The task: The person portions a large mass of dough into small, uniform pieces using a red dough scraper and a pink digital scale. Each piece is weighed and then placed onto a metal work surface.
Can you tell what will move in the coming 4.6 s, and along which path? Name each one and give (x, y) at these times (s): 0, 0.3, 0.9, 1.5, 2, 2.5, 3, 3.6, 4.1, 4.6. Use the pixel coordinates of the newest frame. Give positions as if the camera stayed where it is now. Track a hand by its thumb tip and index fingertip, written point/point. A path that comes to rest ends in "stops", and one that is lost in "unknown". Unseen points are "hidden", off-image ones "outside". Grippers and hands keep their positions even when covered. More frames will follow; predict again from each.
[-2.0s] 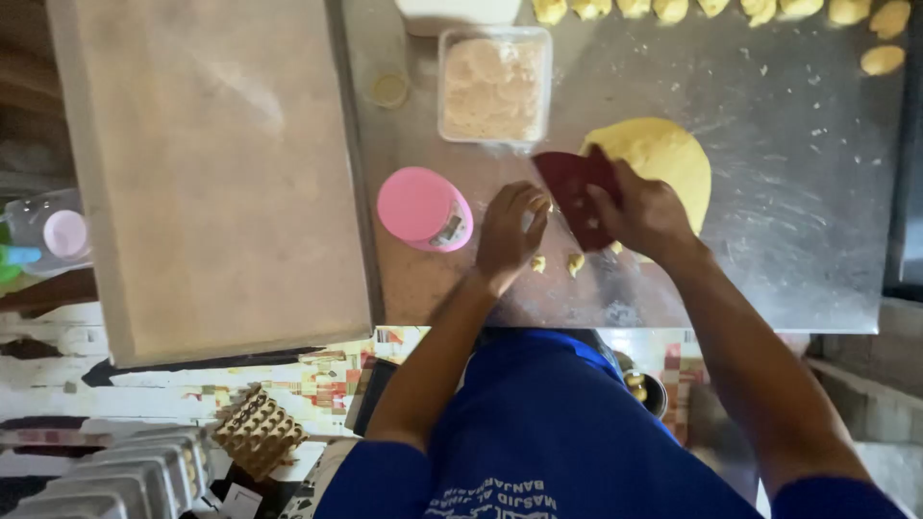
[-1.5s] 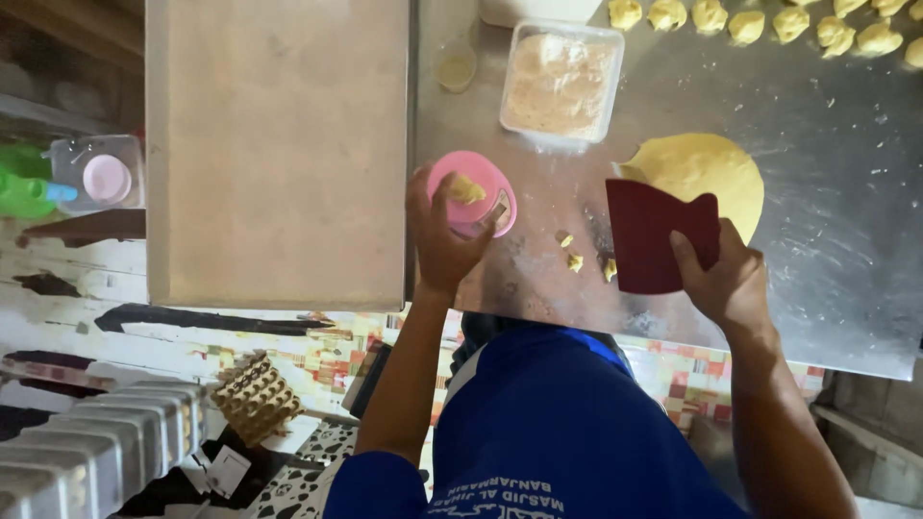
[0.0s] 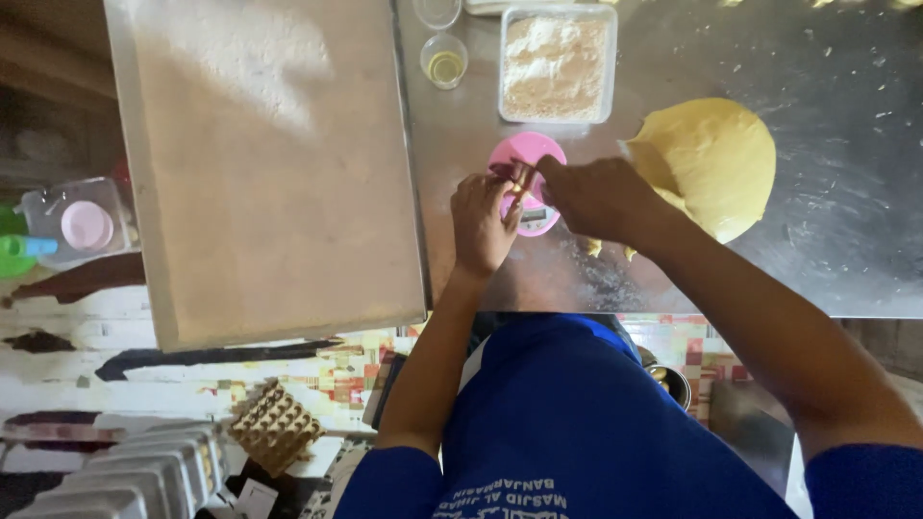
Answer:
red dough scraper: (522, 177) (561, 173) (640, 219) (598, 196) (760, 240) (908, 256) outside (836, 217) (717, 217) (694, 182)
small yellow dough piece: (516, 185) (528, 180) (528, 180) (528, 180) (549, 171) (872, 99) (911, 34) (905, 26) stops
left hand: (518, 206)/(510, 187) (505, 211)/(461, 176) (605, 281)/(592, 249) (539, 200)/(522, 152) (557, 158)/(566, 150) (856, 96)/(878, 78) outside (732, 151)/(729, 144) (690, 243)/(675, 218) (695, 252)/(668, 235)
right hand: (550, 199)/(551, 181) (568, 176)/(593, 148) (671, 230)/(689, 215) (614, 206)/(634, 178) (777, 259)/(801, 247) outside outside (857, 226)/(867, 210) (753, 224)/(742, 216) (728, 199)/(719, 185)

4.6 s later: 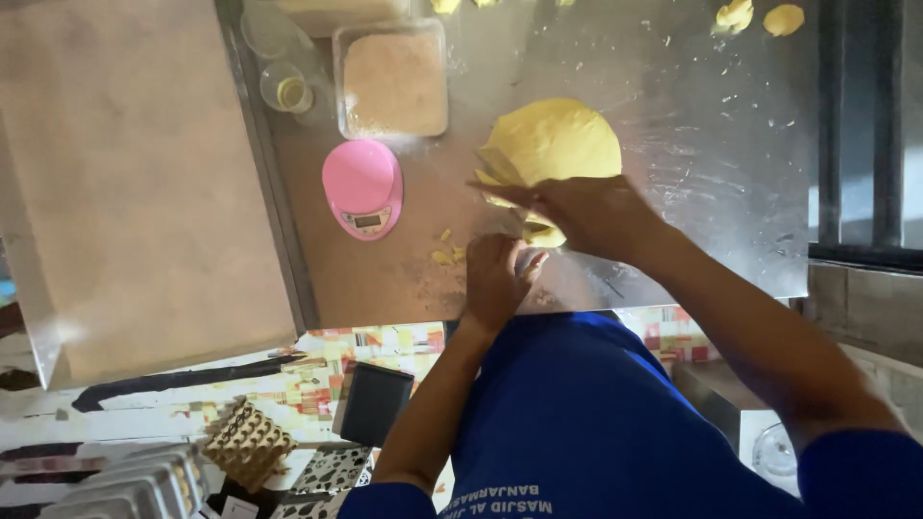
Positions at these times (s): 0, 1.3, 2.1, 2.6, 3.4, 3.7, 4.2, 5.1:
red dough scraper: (512, 195) (595, 266) (510, 275) (475, 287) (443, 275) (502, 281) (481, 292) (464, 283)
small yellow dough piece: (528, 254) (412, 229) (330, 190) stops
left hand: (544, 258)/(522, 244) (423, 233)/(425, 221) (296, 208)/(286, 196) (329, 234)/(321, 227) (437, 269)/(431, 262) (359, 197)/(348, 191) (298, 198)/(271, 168) (438, 262)/(437, 248)
right hand: (542, 209)/(539, 196) (616, 271)/(638, 267) (526, 283)/(549, 268) (492, 294)/(509, 278) (454, 280)/(475, 267) (512, 283)/(538, 279) (490, 294)/(513, 289) (474, 292)/(495, 282)

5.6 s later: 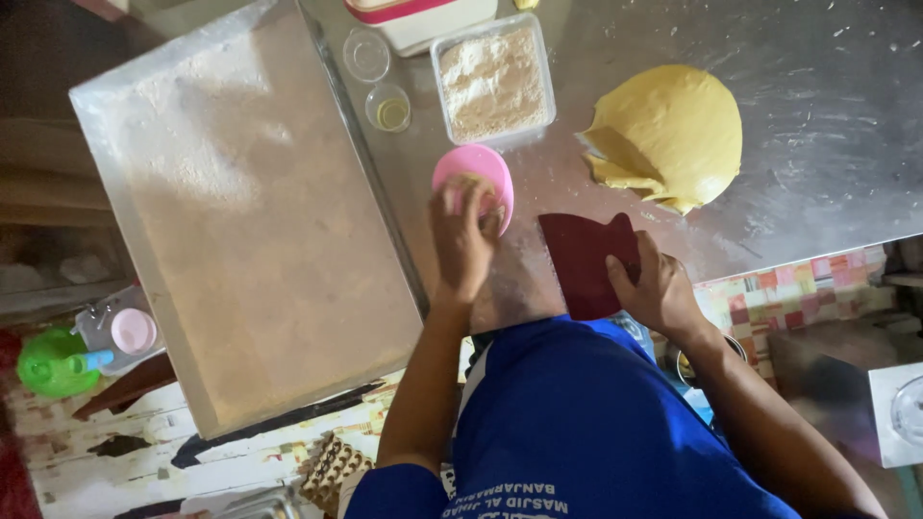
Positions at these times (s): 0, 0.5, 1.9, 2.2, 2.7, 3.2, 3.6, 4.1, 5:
red dough scraper: (588, 261) (645, 244) (720, 140) (667, 157) (603, 140) (701, 199) (644, 228) (606, 240) (451, 182)
small yellow dough piece: (473, 190) (516, 153) outside stops
small yellow dough piece: hidden hidden hidden hidden (571, 167) (462, 177) stops
left hand: (497, 209)/(485, 186) (511, 170)/(506, 152) (593, 152)/(582, 154) (598, 206)/(591, 146) (584, 168)/(579, 164) (472, 171)/(473, 173) (412, 199)/(404, 183) (426, 227)/(424, 220) (453, 200)/(446, 198)
right hand: (607, 264)/(627, 245) (669, 253)/(685, 233) (743, 140)/(761, 131) (671, 151)/(688, 139) (615, 138)/(628, 112) (728, 199)/(745, 191) (673, 232)/(687, 216) (631, 244)/(645, 229) (476, 187)/(478, 177)

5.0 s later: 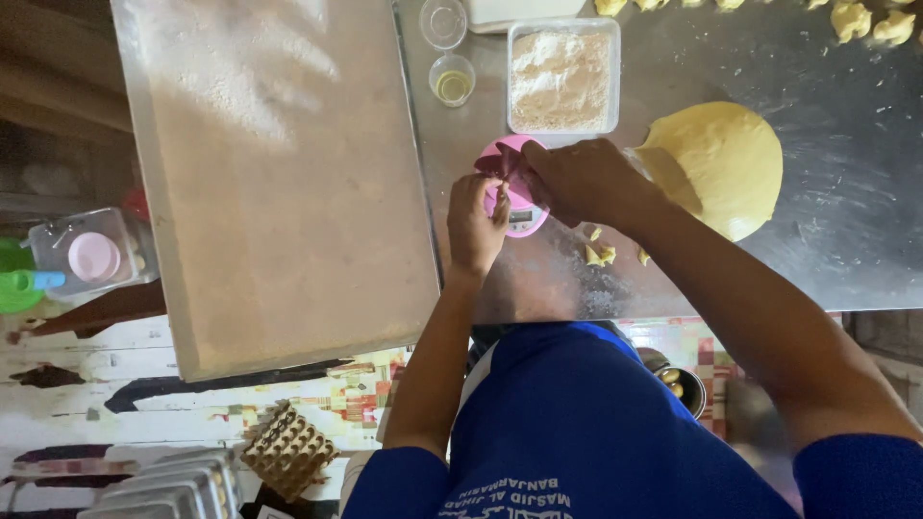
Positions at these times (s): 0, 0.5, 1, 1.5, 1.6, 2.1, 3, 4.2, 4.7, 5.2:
red dough scraper: (513, 170) (638, 247) (631, 272) (607, 249) (578, 213) (528, 180) (654, 278) (758, 275) (860, 303) (888, 219)
small yellow dough piece: (511, 170) (511, 170) (511, 170) (511, 170) (511, 170) (511, 170) (511, 170) (665, 123) (802, 33) (803, 21)
left hand: (503, 189)/(499, 185) (560, 254)/(561, 249) (578, 269)/(577, 274) (563, 259)/(549, 240) (524, 224)/(514, 214) (508, 197)/(498, 188) (609, 301)/(584, 262) (692, 123)/(693, 99) (855, 32)/(816, 32) (822, 31)/(823, 14)
right hand: (538, 181)/(541, 171) (662, 246)/(678, 232) (654, 276)/(676, 274) (618, 254)/(645, 246) (585, 221)/(609, 212) (555, 186)/(561, 174) (678, 281)/(694, 240) (780, 285)/(800, 274) (886, 313)/(902, 305) outside/(917, 211)

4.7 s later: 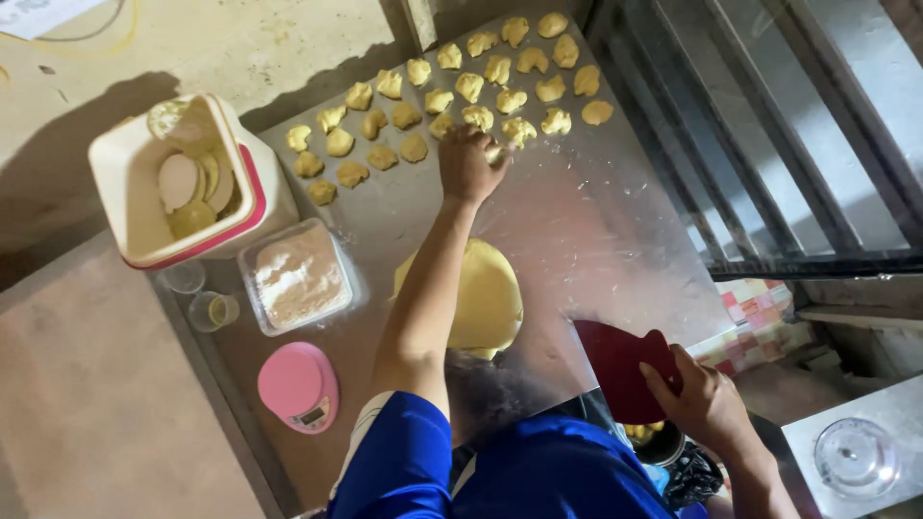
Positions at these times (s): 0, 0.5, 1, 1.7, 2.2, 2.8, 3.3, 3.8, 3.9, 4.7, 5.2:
red dough scraper: (627, 369) (594, 299) (465, 304) (440, 331) (446, 304) (434, 389) (407, 415) (392, 428) (394, 430) (503, 415) (588, 386)
small yellow dough piece: hidden hidden hidden (439, 332) (338, 371) (249, 394) (249, 394) (250, 396) (227, 402) (403, 225) (446, 162)
left hand: (515, 143)/(493, 149) (449, 182)/(439, 172) (420, 357)/(403, 338) (448, 346)/(425, 319) (327, 384)/(320, 380) (203, 438)/(201, 406) (218, 425)/(200, 415) (252, 408)/(249, 400) (234, 413)/(210, 401) (401, 240)/(369, 206) (475, 182)/(445, 161)
right hand: (648, 375)/(664, 359) (613, 290)/(620, 279) (475, 298)/(476, 269) (442, 330)/(449, 315) (448, 296)/(454, 267) (442, 389)/(463, 371) (417, 417)/(435, 398) (401, 432)/(412, 398) (403, 434)/(416, 400) (508, 427)/(540, 400) (605, 394)/(625, 374)

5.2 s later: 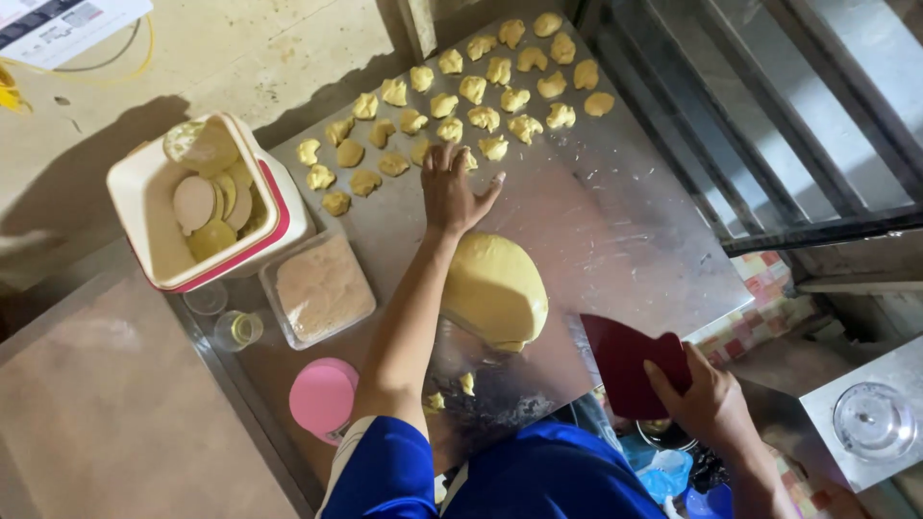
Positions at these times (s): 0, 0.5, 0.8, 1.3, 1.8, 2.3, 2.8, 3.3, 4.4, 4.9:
red dough scraper: (633, 366) (502, 296) (433, 286) (404, 284) (520, 306) (465, 355) (385, 406) (317, 400) (446, 398) (307, 425)
small yellow dough piece: hidden hidden hidden (404, 308) (324, 394) (314, 398) (314, 398) (312, 398) (297, 411) hidden
left hand: (501, 175)/(469, 157) (404, 283)/(391, 272) (423, 300)/(405, 284) (411, 318)/(401, 323) (305, 414)/(305, 403) (284, 438)/(255, 426) (295, 428)/(277, 420) (325, 409)/(301, 394) (285, 437)/(277, 428) (315, 415)/(303, 414)
right hand: (652, 371)/(669, 350) (504, 289)/(521, 269) (432, 280)/(437, 263) (405, 277)/(412, 253) (534, 302)/(556, 286) (475, 355)/(494, 335) (391, 404)/(396, 366) (339, 410)/(342, 401) (455, 403)/(467, 369) (317, 426)/(322, 408)

